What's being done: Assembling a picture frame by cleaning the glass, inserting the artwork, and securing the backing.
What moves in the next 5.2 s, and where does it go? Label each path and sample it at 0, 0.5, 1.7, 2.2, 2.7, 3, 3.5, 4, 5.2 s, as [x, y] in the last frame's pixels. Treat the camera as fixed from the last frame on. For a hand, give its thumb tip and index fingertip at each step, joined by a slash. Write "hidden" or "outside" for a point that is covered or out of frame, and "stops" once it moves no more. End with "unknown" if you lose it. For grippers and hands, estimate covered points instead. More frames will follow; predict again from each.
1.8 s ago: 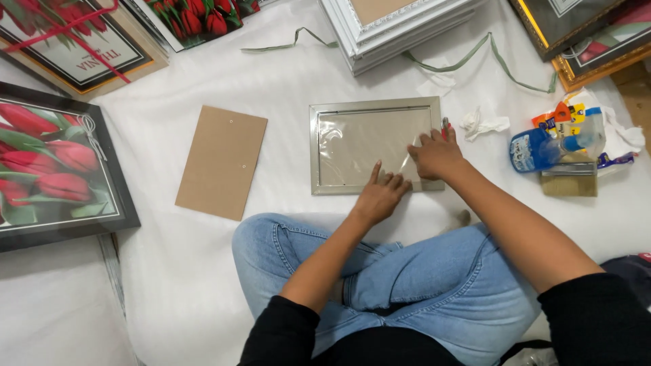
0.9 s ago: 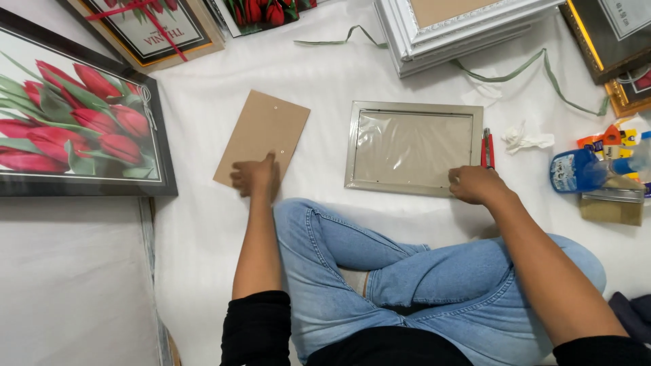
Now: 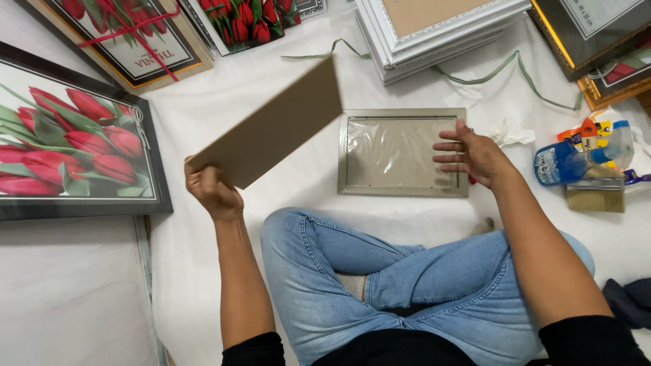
brown backing board: [273, 124] [390, 194] [407, 129] [403, 130] [399, 140] [398, 148] [399, 156] stops
left hand: [220, 169]/[211, 164] [344, 159]/[333, 162] [383, 202]/[388, 187] [383, 202]/[387, 188] [383, 201]/[387, 188] [382, 200]/[389, 193] [381, 197]/[387, 184] stops
right hand: [459, 119]/[442, 136] [420, 186]/[413, 184] [430, 105]/[427, 93] [426, 113]/[418, 97] [416, 119]/[408, 102] [416, 129]/[408, 112] [415, 138]/[409, 123] [412, 140]/[408, 126] [452, 173]/[459, 166]

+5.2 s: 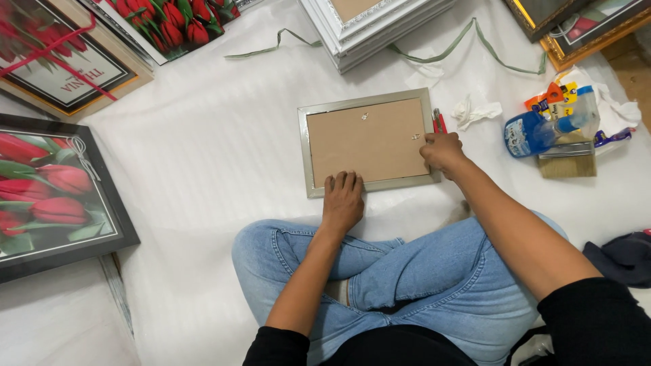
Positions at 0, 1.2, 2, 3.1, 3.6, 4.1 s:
left hand: [357, 195]/[360, 176] [434, 151]/[385, 125] [433, 152]/[384, 124] [433, 153]/[384, 124] [428, 166]/[391, 126] [408, 174]/[404, 139]
right hand: [425, 154]/[432, 145] [424, 138]/[431, 136] [423, 132]/[433, 136] [431, 144]/[433, 144] [426, 148]/[431, 143] [424, 149]/[433, 142]

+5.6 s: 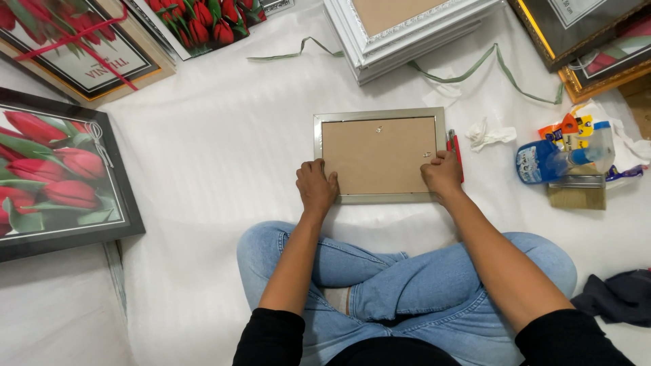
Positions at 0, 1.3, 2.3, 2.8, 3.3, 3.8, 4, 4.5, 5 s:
white picture frame with tulip print: [380, 156] [380, 156] [380, 156] [380, 156] [384, 152] [379, 152] [381, 152] [388, 150] [387, 138]
brown backing board: [379, 156] [379, 156] [379, 156] [379, 156] [383, 152] [379, 152] [381, 152] [388, 150] [387, 138]
left hand: [335, 174]/[322, 162] [349, 164]/[341, 125] [345, 194]/[343, 165] [348, 188]/[342, 165] [331, 171]/[310, 164] [334, 167]/[319, 173] [334, 167]/[320, 170] [340, 163]/[325, 168] [330, 161]/[319, 166]
right hand: [424, 169]/[437, 154] [414, 153]/[419, 120] [414, 191]/[410, 162] [415, 188]/[411, 164] [440, 157]/[454, 145] [430, 165]/[450, 148] [426, 165]/[446, 150] [432, 151]/[451, 141] [446, 141]/[452, 121]

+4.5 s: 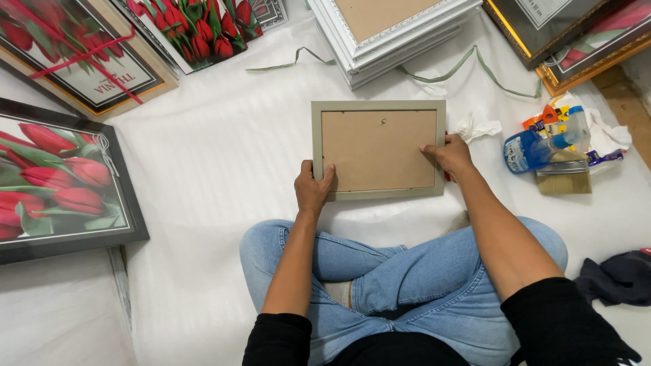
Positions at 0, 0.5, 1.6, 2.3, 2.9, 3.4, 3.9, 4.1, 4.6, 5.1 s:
white picture frame with tulip print: [378, 150] [376, 139] [379, 144] [373, 114] [358, 134] [352, 131] [340, 129] [333, 128] stops
crumpled white tissue: [476, 128] [476, 128] [476, 128] [476, 128] [476, 128] [519, 114] [380, 57] [346, 56] [276, 43] [336, 44]
left hand: [333, 165]/[319, 170] [324, 163]/[312, 169] [373, 181]/[380, 167] [354, 125]/[356, 115] [337, 141]/[335, 141] [323, 148]/[318, 149] [321, 149]/[317, 151] [320, 149]/[315, 151] [318, 151]/[312, 154] [319, 153]/[314, 157]
right hand: [420, 150]/[437, 141] [432, 139]/[437, 120] [429, 132]/[437, 126] [508, 94]/[476, 107] [451, 132]/[459, 125] [487, 129]/[502, 113] [413, 79]/[412, 69] [366, 75]/[364, 62] [316, 56]/[314, 50] [366, 58]/[381, 39]

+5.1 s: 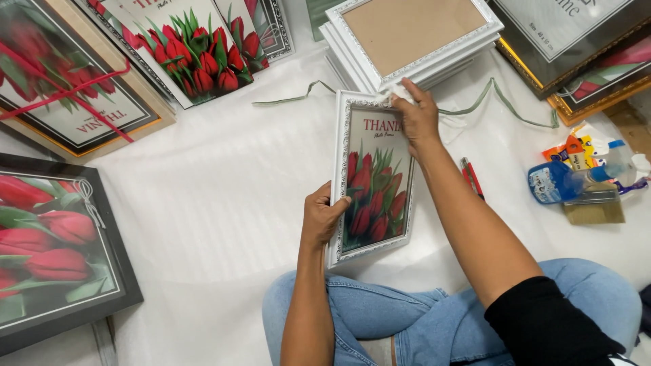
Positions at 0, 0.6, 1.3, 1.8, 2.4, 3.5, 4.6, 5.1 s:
white picture frame with tulip print: [374, 178] [375, 177] [347, 156] [343, 159] [353, 161] [393, 178] [405, 186] [396, 175]
crumpled white tissue: [397, 95] [425, 108] [416, 195] [418, 206] [372, 249] [350, 204] [381, 170] [436, 217]
left hand: [351, 202]/[345, 206] [347, 201]/[340, 207] [321, 190]/[317, 189] [322, 188]/[318, 187] [330, 192]/[328, 190] [333, 179]/[352, 195] [363, 192]/[365, 199] [358, 188]/[358, 196]
right hand: [391, 97]/[403, 77] [427, 111]/[430, 105] [417, 197]/[414, 192] [415, 211]/[421, 202] [368, 285]/[370, 251] [354, 226]/[344, 197] [353, 199]/[371, 164] [406, 255]/[430, 224]

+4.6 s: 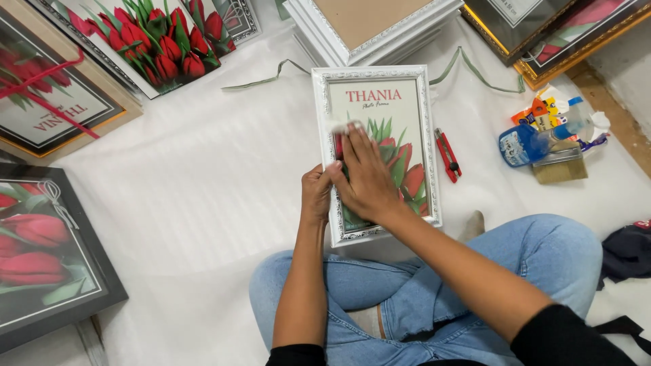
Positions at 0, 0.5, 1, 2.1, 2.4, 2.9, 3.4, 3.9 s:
white picture frame with tulip print: [377, 153] [367, 143] [376, 153] [372, 151] [368, 150] [370, 149] [362, 147] [351, 145]
crumpled white tissue: [347, 128] [405, 175] [385, 125] [407, 175] [369, 207] [355, 78] [388, 176] [427, 157]
left hand: [337, 162]/[340, 169] [331, 158]/[333, 166] [341, 162]/[341, 170] [331, 163]/[331, 173] [327, 161]/[336, 165] [335, 162]/[337, 171] [325, 159]/[325, 171] [318, 158]/[319, 168]
right hand: [326, 168]/[342, 132] [383, 220]/[404, 188] [357, 159]/[374, 130] [389, 216]/[407, 188] [362, 249]/[370, 208] [342, 114]/[351, 84] [380, 214]/[386, 183] [436, 161]/[436, 149]

